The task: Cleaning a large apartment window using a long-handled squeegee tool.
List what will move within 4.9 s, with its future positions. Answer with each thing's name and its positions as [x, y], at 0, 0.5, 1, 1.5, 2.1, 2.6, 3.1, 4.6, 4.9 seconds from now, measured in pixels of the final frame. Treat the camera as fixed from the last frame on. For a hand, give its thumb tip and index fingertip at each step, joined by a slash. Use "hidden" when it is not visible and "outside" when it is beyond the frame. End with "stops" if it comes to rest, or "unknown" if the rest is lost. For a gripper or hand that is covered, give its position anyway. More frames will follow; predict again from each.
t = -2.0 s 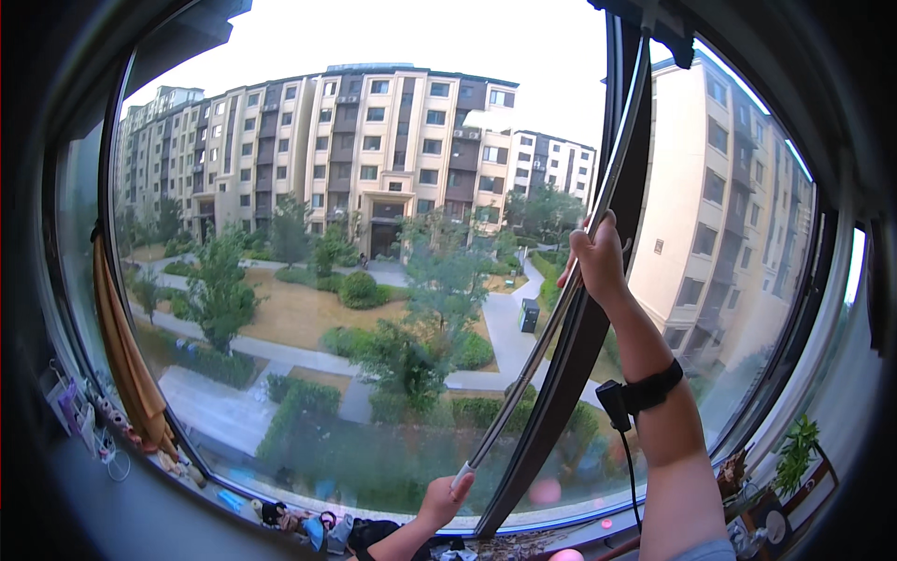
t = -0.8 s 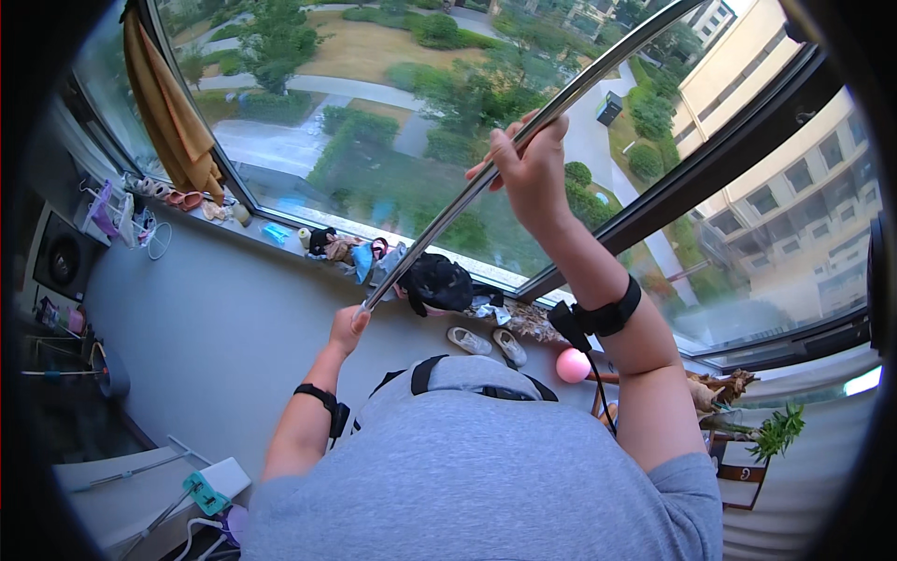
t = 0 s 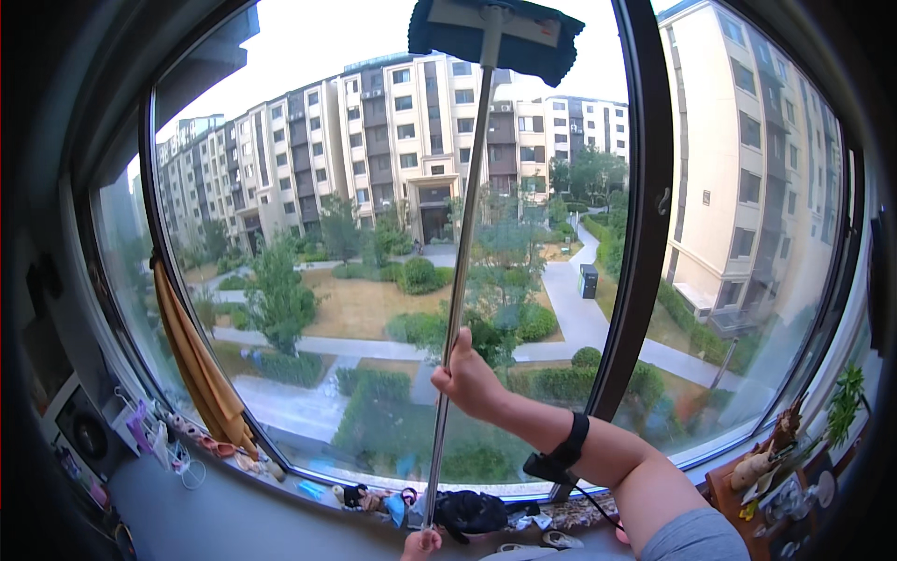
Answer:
long-handled squeegee mop with teal cloth: [464, 252] [468, 182] [437, 302] [420, 336] [334, 309] [352, 181] [416, 263] [478, 253] [466, 346]
left hand: [429, 531]/[435, 543] [445, 484]/[463, 507] outside outside outside [350, 494]/[378, 514] outside [414, 518]/[410, 529] [383, 558]/outside
right hand: [431, 371]/[454, 346] [449, 239]/[473, 214] [420, 429]/[440, 403] [389, 483]/[409, 465] [307, 428]/[327, 409] [332, 223]/[359, 198] [377, 381]/[394, 364] [445, 332]/[471, 312] [409, 455]/[427, 441]

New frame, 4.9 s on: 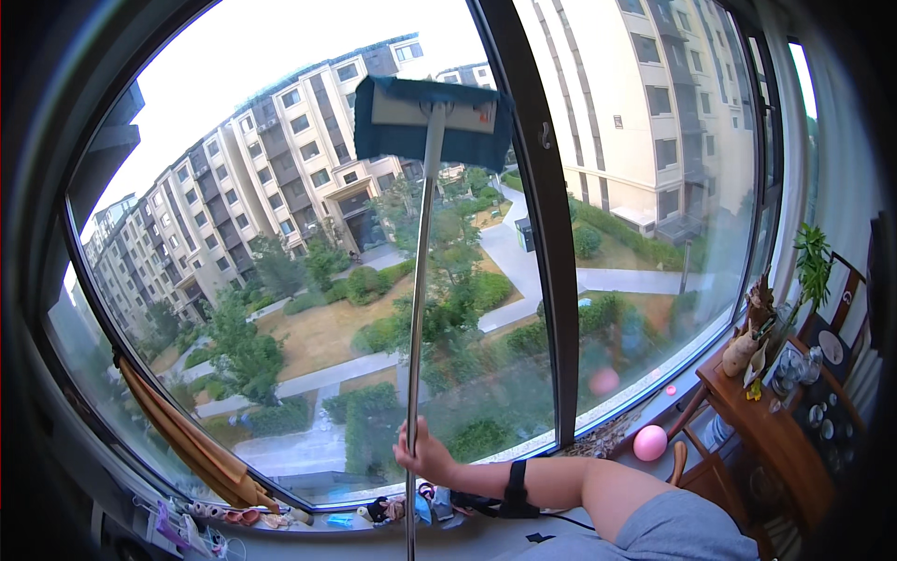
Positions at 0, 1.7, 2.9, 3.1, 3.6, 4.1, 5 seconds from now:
long-handled squeegee mop with teal cloth: [416, 330] [443, 167] [414, 301] [402, 317] [463, 389] [470, 406] [490, 459]
left hand: [424, 555]/[428, 560] [465, 469]/[467, 479] outside outside outside outside outside
right hand: [398, 447]/[409, 428] [427, 235]/[442, 209] [404, 413]/[411, 402] [397, 439]/[399, 438] [435, 456]/[437, 455] [439, 449]/[442, 454] [461, 487]/[453, 497]

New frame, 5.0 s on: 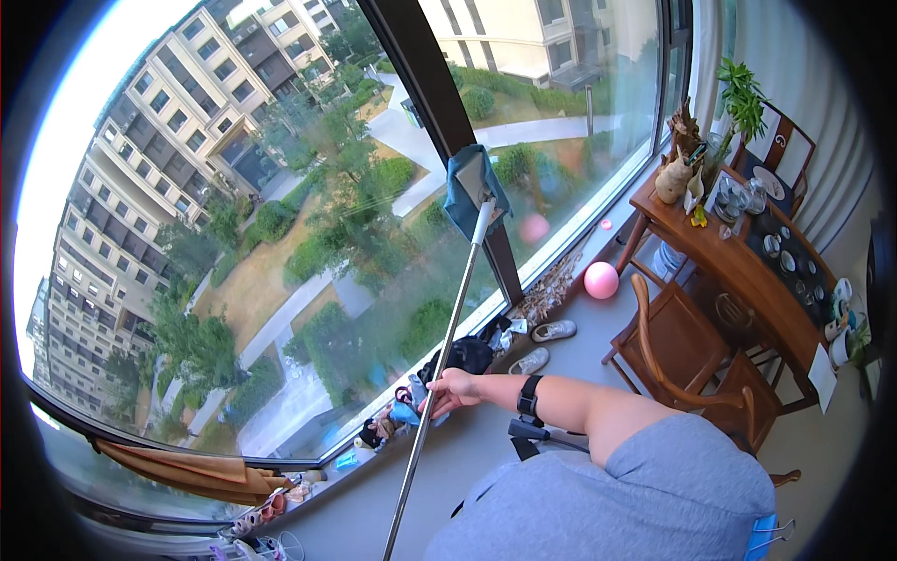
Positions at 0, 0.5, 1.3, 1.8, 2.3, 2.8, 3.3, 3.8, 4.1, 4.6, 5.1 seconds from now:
long-handled squeegee mop with teal cloth: [447, 344] [476, 358] [497, 367] [485, 338] [445, 224] [438, 150] [446, 35] outside outside [439, 89] [437, 113]
left hand: outside outside outside outside [431, 502]/[430, 505] [420, 414]/[417, 420] [462, 351]/[469, 355] [472, 250]/[472, 260] [470, 234]/[467, 240] [421, 373]/[421, 377] [437, 400]/[436, 403]
right hand: [429, 386]/[426, 399] [464, 377]/[461, 388] [485, 382]/[484, 401] [464, 381]/[466, 400] [422, 304]/[426, 293] [418, 289]/[435, 233] [437, 141]/[461, 86] [449, 38]/outside [453, 23]/outside [409, 182]/[419, 159] [417, 245]/[422, 224]

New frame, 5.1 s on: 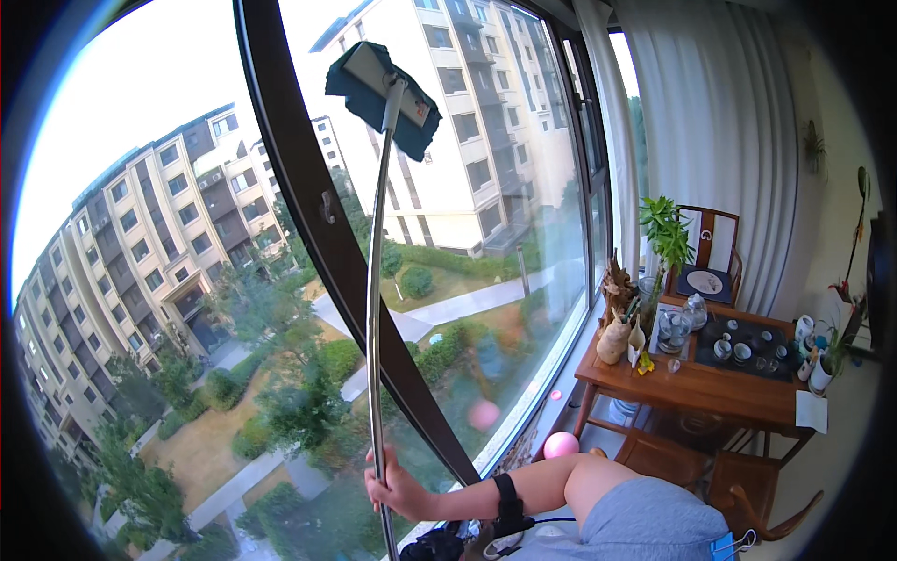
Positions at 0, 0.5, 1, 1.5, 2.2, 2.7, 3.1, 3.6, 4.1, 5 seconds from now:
long-handled squeegee mop with teal cloth: [373, 337] [447, 197] [446, 220] [360, 347] [388, 306] [475, 228] [444, 295] [404, 391] [397, 418] [356, 448]
left hand: outside [426, 422]/[430, 431] [399, 446]/[395, 454] outside [414, 552]/[411, 551] [423, 432]/[419, 439] [380, 496]/[369, 504] outside outside unknown
right hand: [366, 485]/[369, 465] [423, 233]/[434, 220] [420, 259]/[432, 247] [361, 518]/[346, 501] [384, 431]/[386, 425] [458, 255]/[461, 253] [424, 328]/[427, 327] [391, 509]/[390, 505] [391, 439]/[389, 412] [345, 498]/[347, 507]

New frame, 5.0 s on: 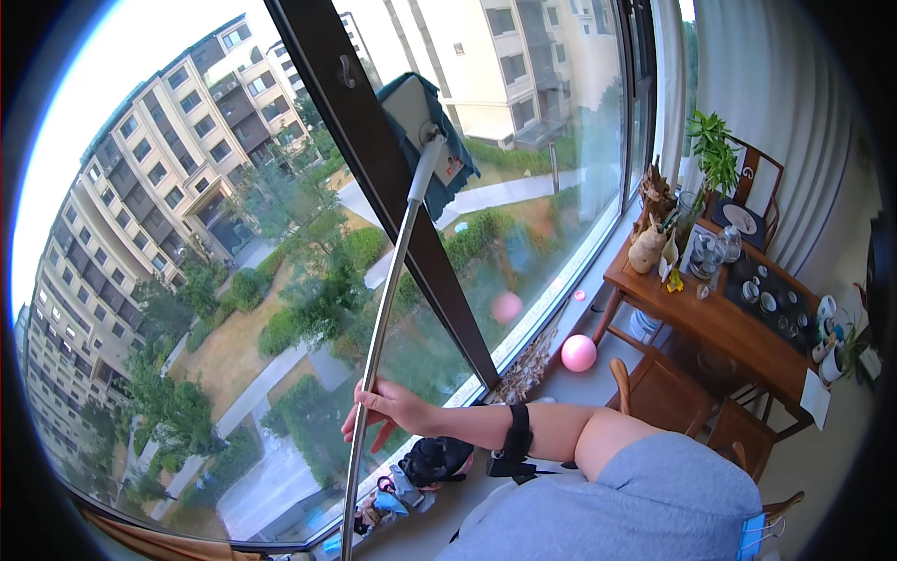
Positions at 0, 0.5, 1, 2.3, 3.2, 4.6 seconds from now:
long-handled squeegee mop with teal cloth: [377, 337] [425, 397] [439, 379] [338, 68] [346, 51] [479, 15]
right hand: [361, 393]/[364, 402] [409, 418]/[407, 429] [423, 426]/[421, 440] [327, 86]/[357, 68] [338, 83]/[351, 57] [451, 21]/[468, 14]

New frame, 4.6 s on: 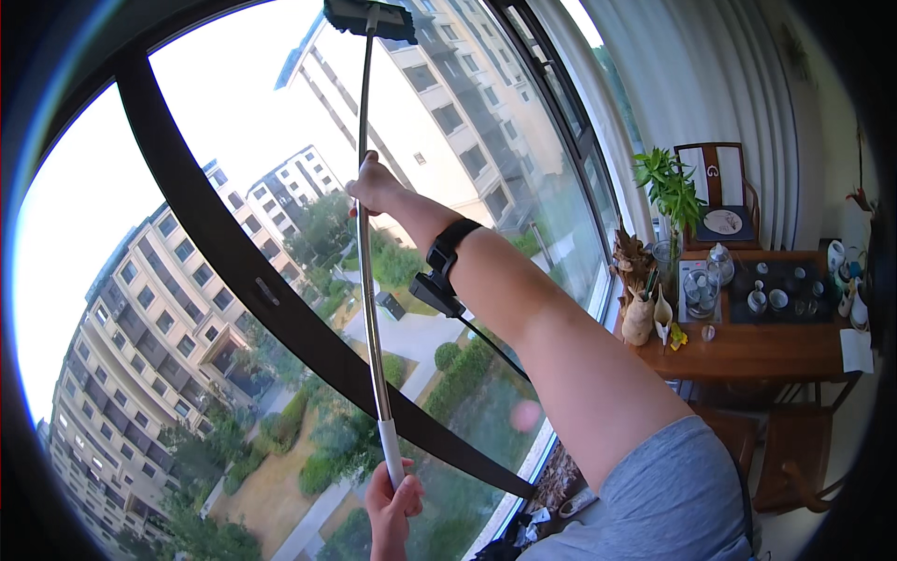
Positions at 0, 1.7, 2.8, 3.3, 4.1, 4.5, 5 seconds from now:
long-handled squeegee mop with teal cloth: [362, 182] [427, 422] [449, 228] [492, 300] [442, 452] [427, 478] [477, 407]
left hand: [409, 479]/[407, 472] outside [471, 428]/[471, 430] [465, 495]/[462, 503] outside outside outside
right hand: [348, 188]/[365, 170] [430, 535]/[434, 512] [442, 233]/[454, 222] [480, 321]/[495, 313] [412, 512]/[425, 501] [397, 560]/outside [469, 420]/[467, 428]

